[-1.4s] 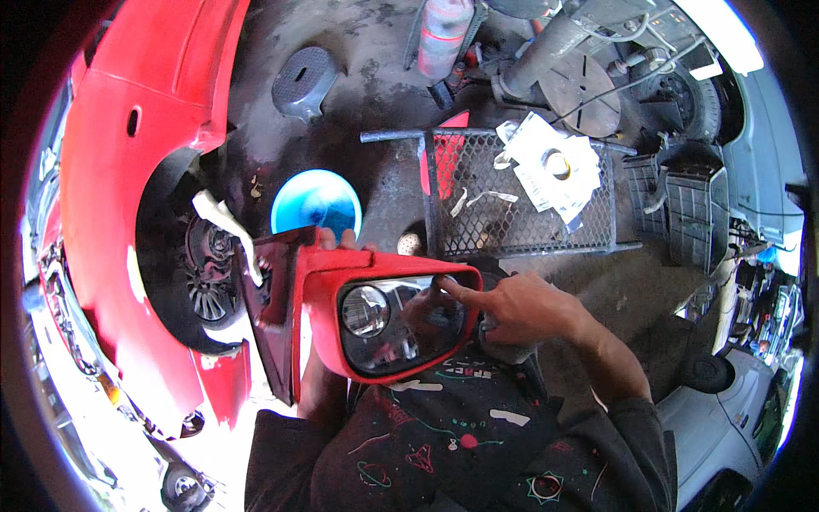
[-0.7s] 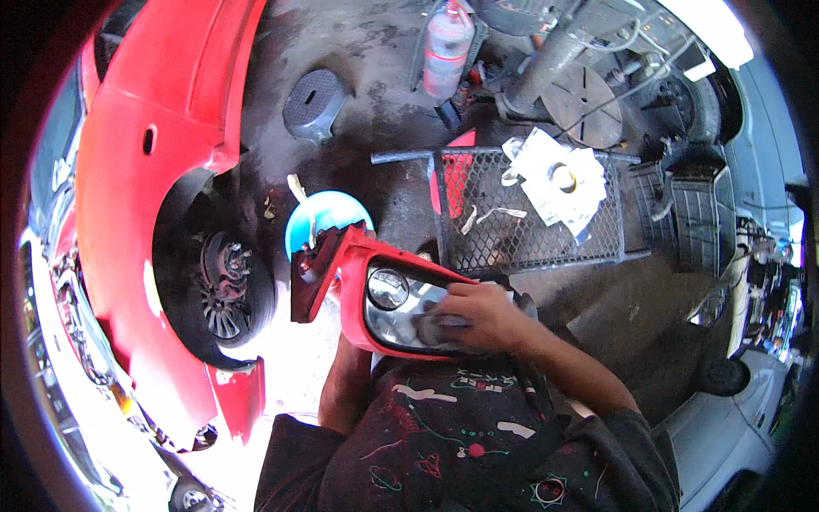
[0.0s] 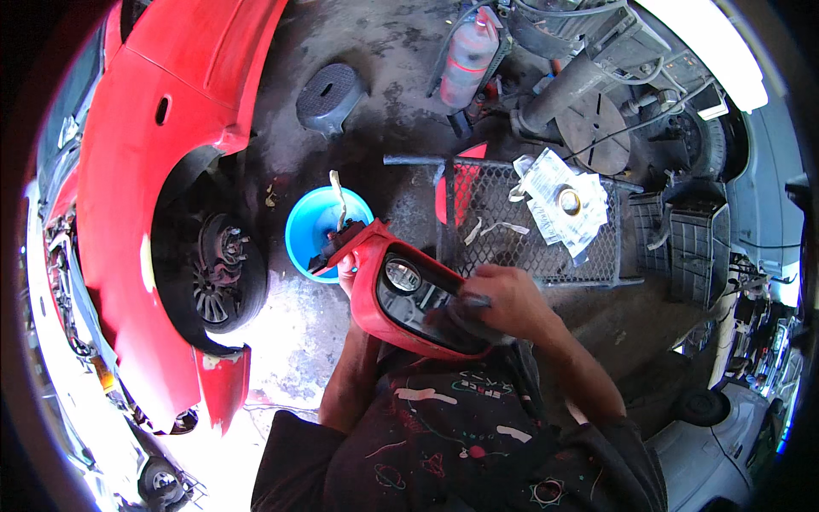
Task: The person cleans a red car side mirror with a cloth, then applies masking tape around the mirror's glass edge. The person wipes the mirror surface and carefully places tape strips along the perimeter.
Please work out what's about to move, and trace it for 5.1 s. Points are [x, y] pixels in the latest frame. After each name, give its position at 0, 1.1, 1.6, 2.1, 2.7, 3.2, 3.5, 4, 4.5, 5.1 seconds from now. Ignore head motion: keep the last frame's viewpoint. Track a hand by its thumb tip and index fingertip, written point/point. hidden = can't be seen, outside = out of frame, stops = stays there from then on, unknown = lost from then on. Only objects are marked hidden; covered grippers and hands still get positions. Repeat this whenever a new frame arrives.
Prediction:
red car side mirror: [403, 294] [420, 285] [418, 297] [422, 313] [429, 316] [478, 358] [506, 348] [536, 288] [554, 288] [559, 285]
grey-blue cloth: [471, 320] [482, 332] [429, 254] [509, 300] [524, 263] stops
roll of masking tape: [568, 201] [568, 201] [568, 201] [568, 201] [568, 201] [568, 201] [568, 204] [632, 264] [619, 277] [623, 272]
left hand: [344, 257]/[374, 236] [362, 240]/[390, 215] [360, 233]/[387, 212] [352, 233]/[389, 206] [359, 281]/[389, 261] [421, 342]/[440, 323] [454, 329]/[472, 311] [498, 243]/[519, 233] [532, 259]/[537, 260] [551, 271]/[543, 265]
right hand: [456, 306]/[451, 287] [468, 338]/[464, 317] [429, 243]/[429, 217] [479, 222]/[489, 208] [538, 272]/[543, 268] [559, 217]/[562, 232] [556, 217]/[558, 227] [594, 279]/[582, 281] [593, 279]/[584, 277] [599, 275]/[592, 274]

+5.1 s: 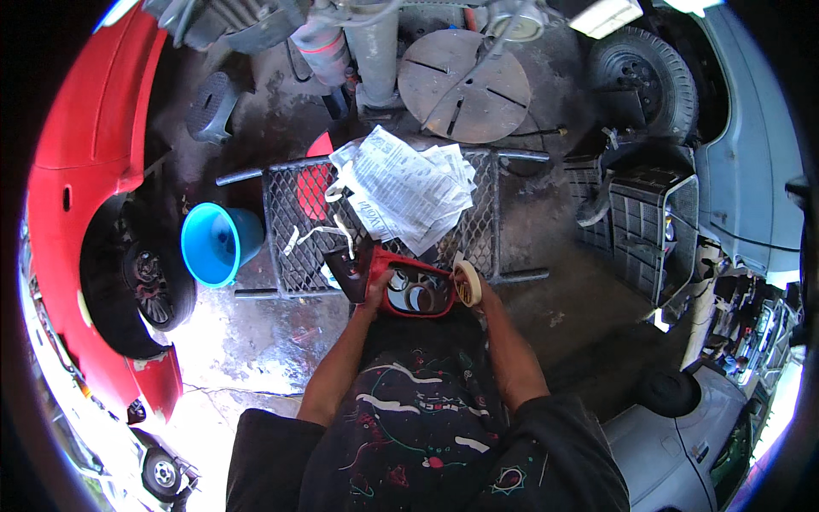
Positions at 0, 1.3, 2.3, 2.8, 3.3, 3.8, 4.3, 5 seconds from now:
red car side mirror: [407, 287] [413, 258] [417, 249] stops
roll of masking tape: [467, 283] [496, 270] [530, 259] [527, 255] [535, 240] [565, 235] [591, 204] [589, 160]
left hand: [389, 274]/[387, 264] [406, 243]/[376, 245] [427, 284]/[407, 274] [441, 234]/[433, 233] [404, 211]/[396, 205] [297, 164]/[293, 162] [415, 300]/[413, 311] [425, 193]/[431, 190]
right hand: [455, 277]/[451, 273] [482, 261]/[477, 253] [499, 255]/[496, 238] [489, 260]/[487, 233] [508, 247]/[498, 217] [542, 230]/[540, 213] [561, 198]/[551, 173] [616, 145]/[571, 90]

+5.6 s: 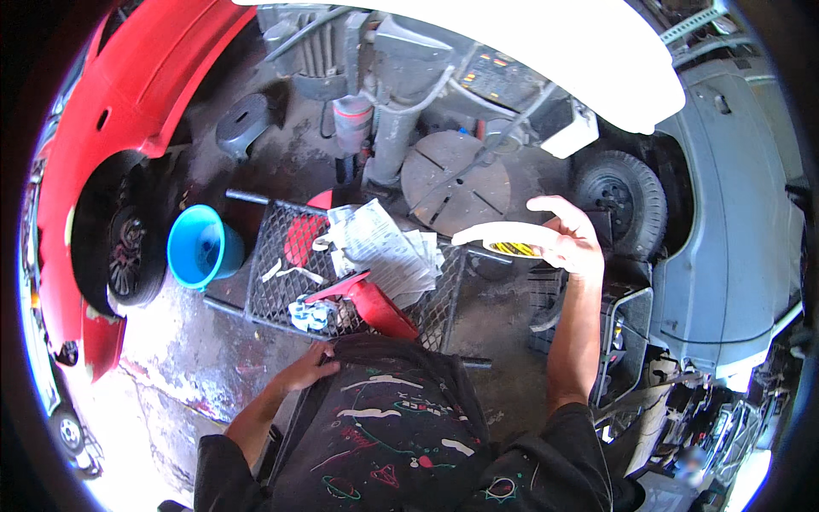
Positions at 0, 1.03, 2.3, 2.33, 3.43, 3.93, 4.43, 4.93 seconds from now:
roll of masking tape: [517, 241] [484, 258] [441, 250] [441, 250] [449, 319] [423, 346] [408, 344] [400, 295]
strip of masking tape: hidden hidden hidden hidden [529, 263] [527, 268] [511, 303] [459, 310]
left hand: [340, 364]/[340, 354] [436, 242]/[429, 233] [298, 219]/[299, 215] [290, 225]/[289, 222] [447, 304]/[442, 294] [423, 356]/[458, 320] [434, 348]/[440, 332] [429, 302]/[419, 299]
right hand: [551, 240]/[527, 203] [479, 264]/[471, 246] [462, 245]/[458, 239] [462, 246]/[458, 240] [586, 238]/[596, 234] [594, 219]/[602, 210] [580, 282]/[610, 278] [490, 332]/[499, 318]

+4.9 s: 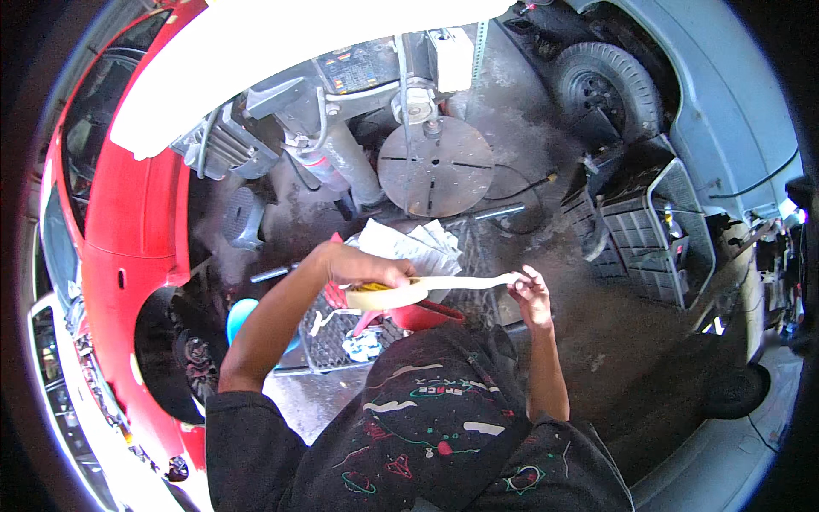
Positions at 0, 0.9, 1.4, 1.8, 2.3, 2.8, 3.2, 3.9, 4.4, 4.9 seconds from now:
roll of masking tape: [384, 296] [283, 232] [245, 196] [253, 191] [251, 197] [302, 139] [378, 220] hidden hidden [416, 256]
strip of masking tape: [467, 282] [363, 232] [362, 223] [341, 210] [337, 223] [385, 199] [441, 227] [494, 287] [415, 277] [452, 280]
left hand: [403, 291]/[414, 290] [324, 214]/[308, 240] [285, 207]/[247, 195] [277, 188]/[236, 112] [288, 198]/[243, 119] [338, 160]/[284, 95] [392, 238]/[369, 203] [439, 248]/[435, 232] [417, 269]/[415, 258] [447, 275]/[444, 273]
right hand: [522, 287]/[526, 268] [383, 236]/[374, 219] [387, 229]/[389, 210] [356, 216]/[352, 161] [309, 186]/[306, 174] [379, 154]/[368, 151] [472, 226]/[471, 211] [498, 279]/[498, 265] [419, 283]/[415, 272] [462, 290]/[460, 271]

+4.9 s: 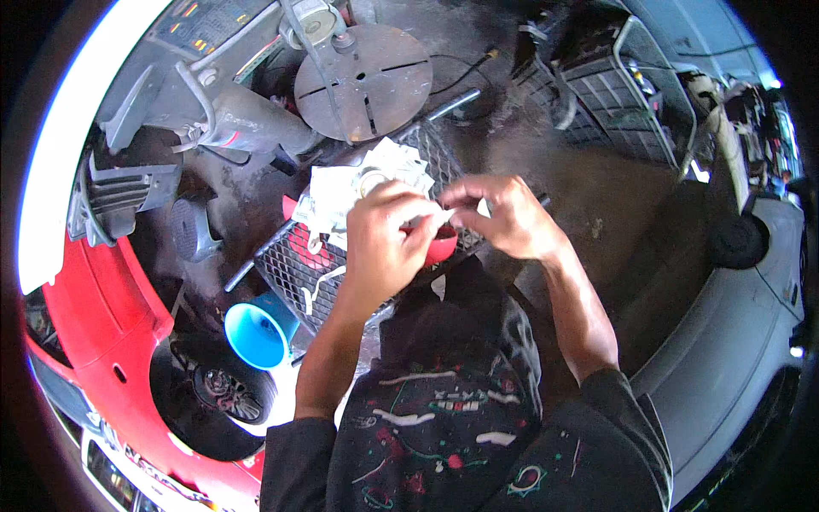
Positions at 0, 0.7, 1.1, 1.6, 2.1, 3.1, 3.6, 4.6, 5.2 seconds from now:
strip of masking tape: [443, 218] [434, 225] [418, 241] [414, 251] [414, 251] [417, 249] [421, 246] [417, 246] [415, 249]
left hand: [435, 216]/[429, 215] [414, 230]/[411, 227] [389, 245]/[385, 242] [386, 257]/[384, 252] [385, 259]/[384, 253] [382, 249]/[379, 249] [393, 247]/[397, 238] [388, 250]/[389, 245] [383, 253]/[388, 248]
right hand: [457, 224]/[446, 201] [447, 220]/[446, 217] [432, 238]/[432, 233] [431, 248]/[432, 241] [432, 249]/[432, 244] [432, 247]/[429, 243] [433, 246]/[432, 241] [431, 243]/[426, 238] [428, 242]/[424, 240]

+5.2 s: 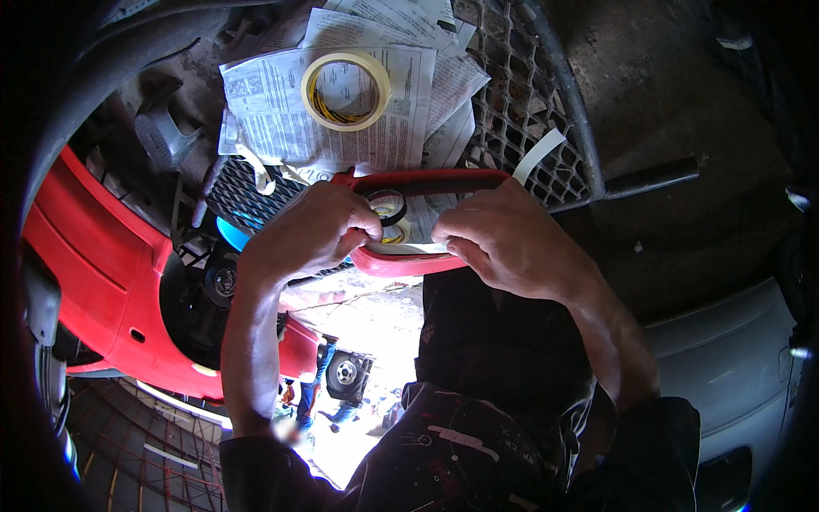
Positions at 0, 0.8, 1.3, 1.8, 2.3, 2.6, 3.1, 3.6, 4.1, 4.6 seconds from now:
left hand: [362, 242]/[371, 234] [360, 242]/[368, 240] [364, 264]/[372, 248] [372, 275]/[373, 250] [372, 277]/[371, 252] [369, 275]/[369, 251] [377, 253]/[373, 245] [380, 245]/[372, 239] [373, 251]/[370, 240] [375, 247]/[373, 233]
right hand: [454, 244]/[445, 238] [457, 247]/[429, 205] [461, 244]/[433, 207] [460, 252]/[435, 214] [468, 254]/[440, 215] [465, 253]/[444, 210] [475, 242]/[450, 199] [470, 236]/[452, 199] [468, 241]/[457, 218] [441, 245]/[432, 216]

